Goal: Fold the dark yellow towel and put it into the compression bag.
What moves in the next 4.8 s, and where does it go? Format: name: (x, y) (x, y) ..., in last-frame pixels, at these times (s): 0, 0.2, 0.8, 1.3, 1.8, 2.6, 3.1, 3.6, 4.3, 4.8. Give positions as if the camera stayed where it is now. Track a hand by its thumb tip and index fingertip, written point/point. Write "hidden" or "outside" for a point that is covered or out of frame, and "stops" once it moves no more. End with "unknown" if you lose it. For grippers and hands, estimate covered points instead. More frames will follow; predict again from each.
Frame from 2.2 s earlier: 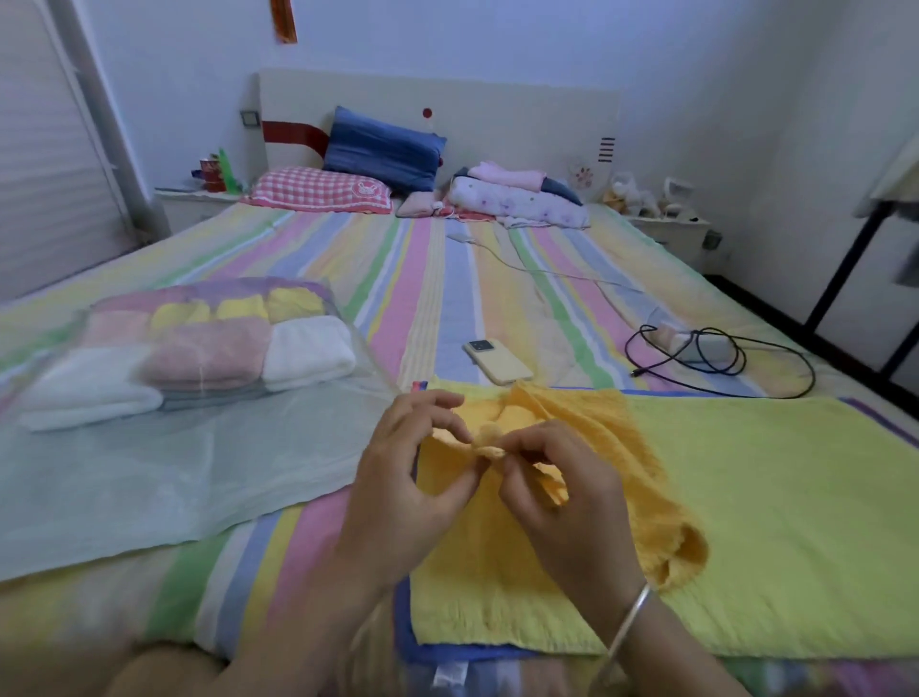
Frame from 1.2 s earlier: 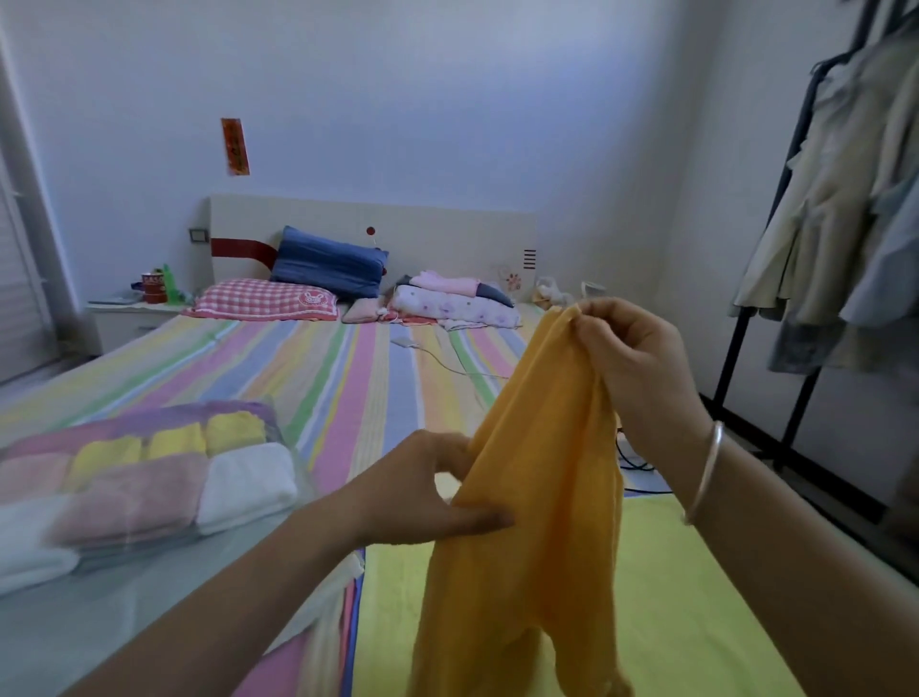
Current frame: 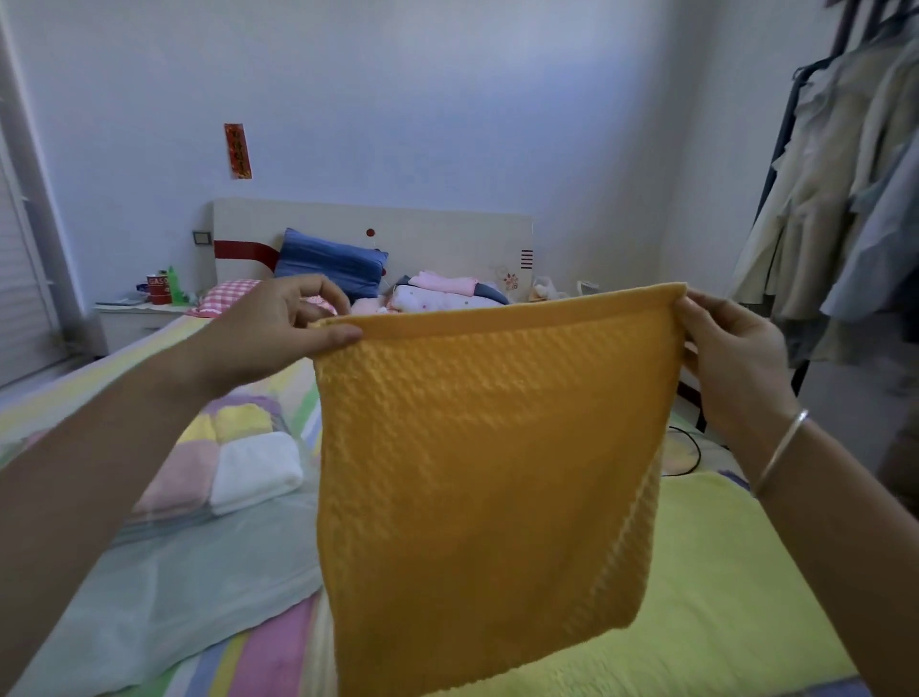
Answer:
dark yellow towel: (488, 481) (498, 504) (506, 483) (494, 581) (493, 621) (504, 611) (498, 607) (494, 611) (499, 555) (496, 554)
left hand: (365, 326)/(357, 315) (387, 351)/(383, 343) (384, 461)/(392, 462) (396, 582)/(397, 582) (459, 522)/(457, 529) (521, 548)/(513, 511) (481, 570)/(475, 577) (394, 667)/(387, 644) (425, 477)/(416, 476) (534, 532)/(522, 495)
right hand: (685, 294)/(677, 289) (632, 336)/(627, 329) (650, 468)/(642, 454) (620, 588)/(612, 581) (574, 524)/(580, 550) (605, 494)/(597, 500) (541, 619)/(540, 617) (581, 675)/(586, 651) (566, 501)/(578, 503) (570, 535)/(606, 572)

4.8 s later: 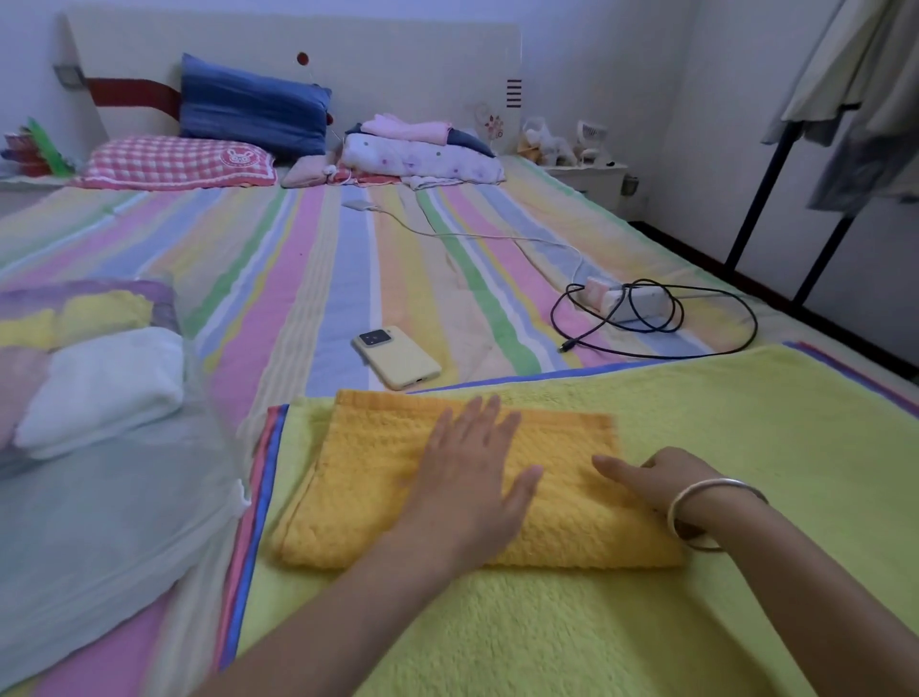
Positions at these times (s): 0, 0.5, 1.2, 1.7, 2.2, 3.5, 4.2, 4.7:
dark yellow towel: (481, 486) (422, 488) (386, 479) (505, 657) (378, 681) outside outside hidden
clear plastic compression bag: (86, 467) (86, 467) (86, 467) (86, 467) (86, 467) (86, 467) (69, 459) (36, 458)
left hand: (543, 465)/(519, 400) (367, 427)/(396, 430) (330, 463)/(307, 420) (497, 594)/(497, 506) (320, 635)/(375, 597) outside outside outside
right hand: (593, 452)/(643, 498) (430, 418)/(440, 388) (415, 465)/(457, 460) (503, 617)/(514, 487) (397, 639)/(416, 566) outside outside outside

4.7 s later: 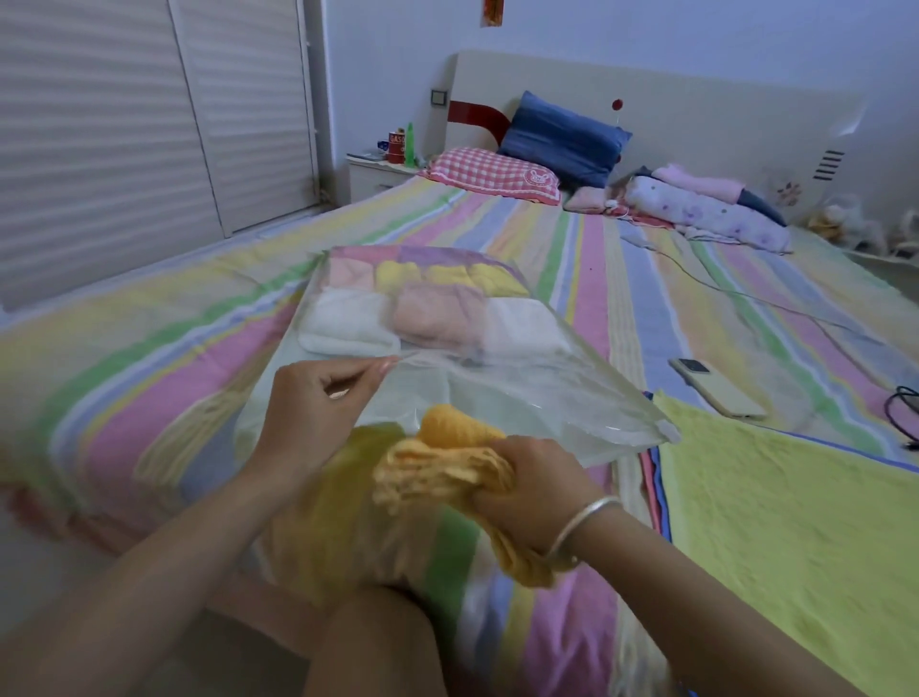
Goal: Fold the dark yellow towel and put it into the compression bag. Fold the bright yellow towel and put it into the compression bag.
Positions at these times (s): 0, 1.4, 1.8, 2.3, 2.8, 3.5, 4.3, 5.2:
dark yellow towel: (448, 467) (336, 406) (356, 398) (336, 396) (335, 389) (377, 400) stops
bright yellow towel: (818, 546) (818, 546) (818, 546) (818, 546) (818, 546) (818, 546) outside outside
left hand: (386, 365)/(388, 356) (273, 461)/(243, 376) (278, 466)/(258, 383) (280, 464)/(272, 395) (286, 475)/(284, 397) (763, 664)/(775, 645) (757, 601)/(774, 596) outside
right hand: (464, 494)/(467, 485) (335, 365)/(355, 382) (365, 406)/(372, 360) (295, 406)/(327, 374) (325, 404)/(348, 372) (799, 677)/(824, 683) outside/(901, 634) outside

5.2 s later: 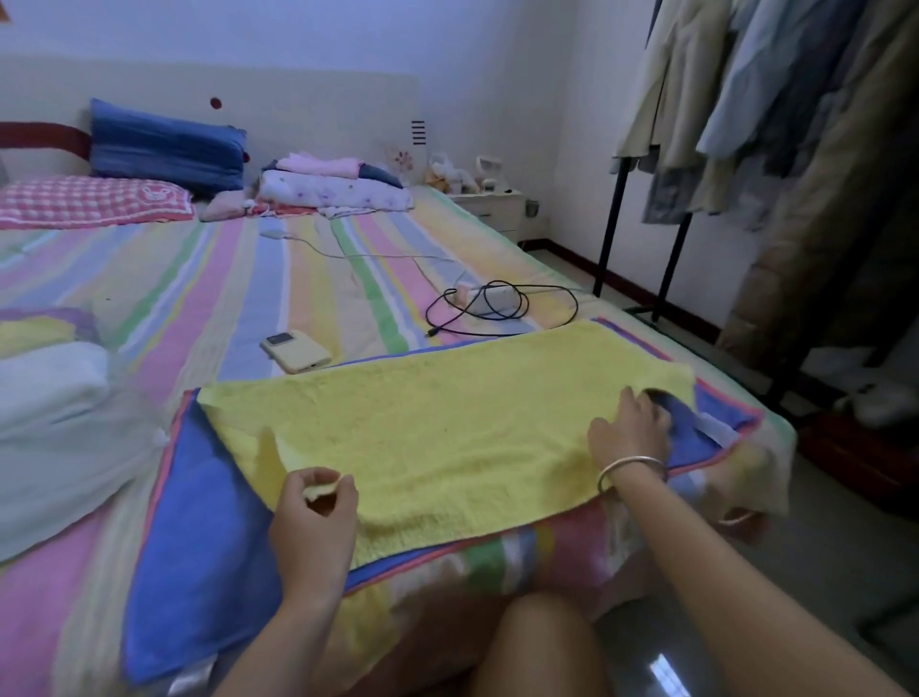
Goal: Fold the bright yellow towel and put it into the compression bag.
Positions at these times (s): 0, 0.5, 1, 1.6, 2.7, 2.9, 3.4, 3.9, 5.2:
bright yellow towel: (459, 431) (378, 449) (379, 453) (354, 469) (367, 482) (369, 479) (345, 488) (348, 495) (334, 355)
left hand: (348, 471)/(339, 477) (268, 538)/(252, 530) (182, 571)/(208, 560) (173, 603)/(159, 575) (180, 603)/(175, 603) (209, 581)/(171, 611) (134, 651)/(120, 668) (132, 655)/(126, 663) outside
right hand: (604, 420)/(631, 388) (337, 531)/(349, 527) (340, 473)/(332, 449) (177, 597)/(166, 581) (294, 401)/(288, 400) (297, 400)/(296, 399) (222, 367)/(227, 364) (222, 387)/(219, 386) (431, 125)/(427, 133)

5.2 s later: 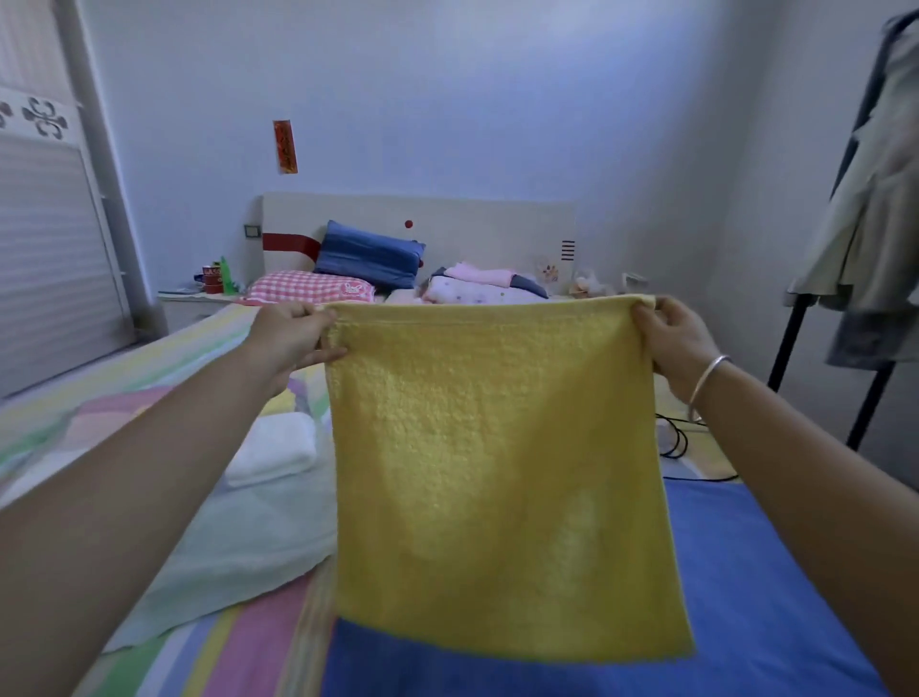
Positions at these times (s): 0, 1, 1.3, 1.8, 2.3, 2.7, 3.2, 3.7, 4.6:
bright yellow towel: (503, 474) (508, 623) (508, 572) (505, 579) (466, 564) (441, 556) (431, 563) (506, 607) (462, 588)
left hand: (334, 312)/(333, 320) (338, 589)/(341, 584) (388, 482)/(380, 483) (386, 506)/(395, 472) (511, 567)/(514, 538) (404, 511)/(420, 548) (388, 552)/(386, 527) (481, 578)/(473, 516) (426, 605)/(435, 556)
right hand: (637, 299)/(628, 301) (684, 601)/(665, 600) (635, 510)/(633, 516) (610, 538)/(639, 580) (550, 512)/(552, 507) (407, 564)/(403, 551) (463, 558)/(486, 561) (528, 564)/(538, 531) (439, 594)/(451, 579)

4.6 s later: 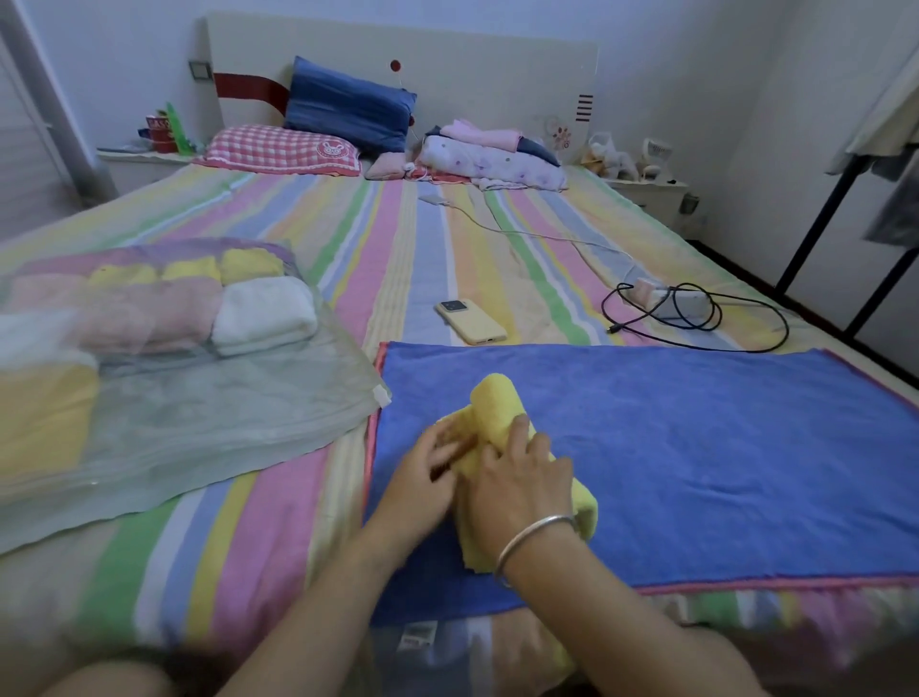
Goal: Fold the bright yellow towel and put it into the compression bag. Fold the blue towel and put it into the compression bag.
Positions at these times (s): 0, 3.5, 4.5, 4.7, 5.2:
bright yellow towel: (503, 453) (147, 389) (164, 414) stops
blue towel: (646, 460) (646, 460) (613, 464) (617, 471) (651, 468)
clear plastic compression bag: (165, 374) (80, 369) (107, 398) stops
left hand: (462, 469)/(471, 421) (59, 462)/(46, 436) (350, 582)/(353, 580) (366, 552)/(363, 563) (395, 531)/(390, 508)
right hand: (479, 458)/(488, 444) (107, 445)/(135, 400) (424, 583)/(433, 584) (428, 575)/(439, 586) (489, 570)/(481, 558)

